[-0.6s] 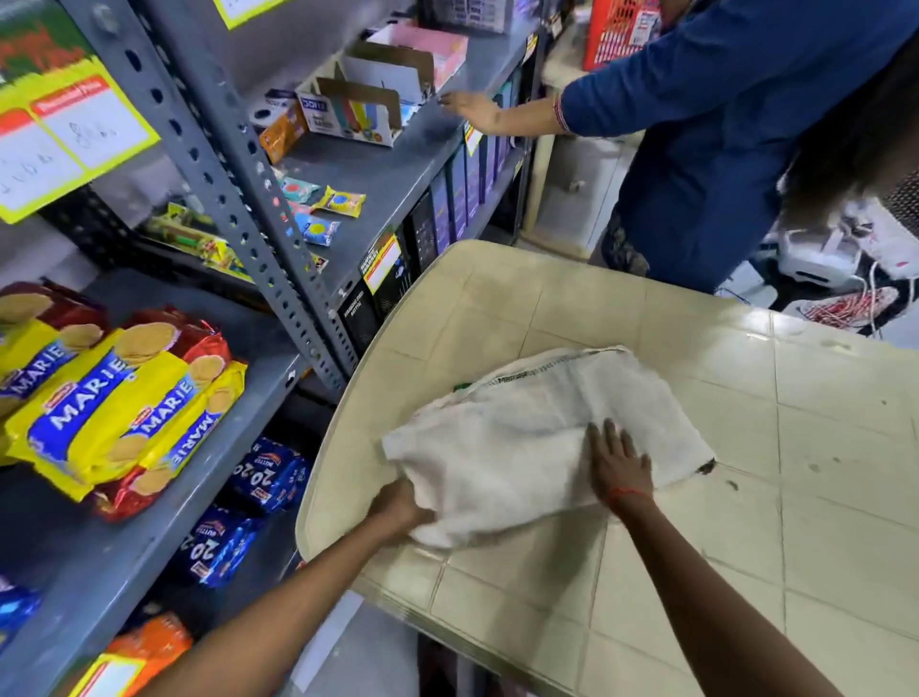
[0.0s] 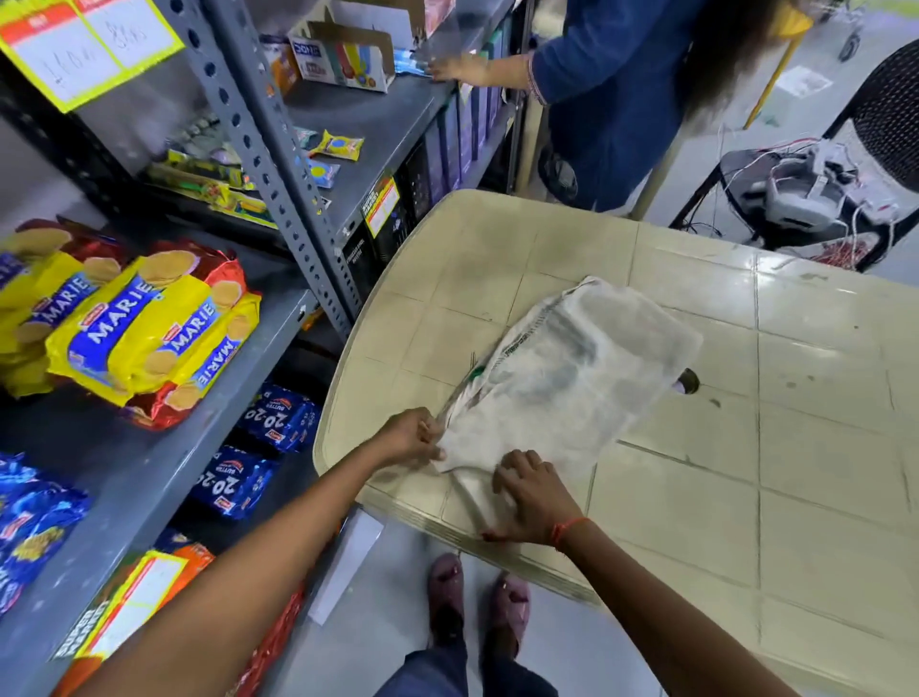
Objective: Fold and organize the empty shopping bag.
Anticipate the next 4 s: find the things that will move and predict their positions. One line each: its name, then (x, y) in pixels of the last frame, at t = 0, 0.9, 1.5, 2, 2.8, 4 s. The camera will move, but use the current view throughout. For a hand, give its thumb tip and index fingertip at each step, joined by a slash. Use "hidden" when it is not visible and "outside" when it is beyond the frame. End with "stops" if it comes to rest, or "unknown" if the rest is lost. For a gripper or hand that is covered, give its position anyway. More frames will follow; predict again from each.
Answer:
off-white cloth shopping bag: (563, 388) (561, 410) (560, 421) (570, 414) (545, 464) (551, 389)
left hand: (443, 461)/(433, 440) (464, 507)/(464, 500) (482, 520)/(467, 475) (468, 545)/(474, 512) (474, 510)/(473, 498) (496, 471)/(500, 425)
right hand: (485, 532)/(501, 491) (556, 534)/(558, 511) (547, 567)/(558, 520) (575, 536)/(583, 534) (597, 547)/(598, 532) (561, 466)/(555, 428)

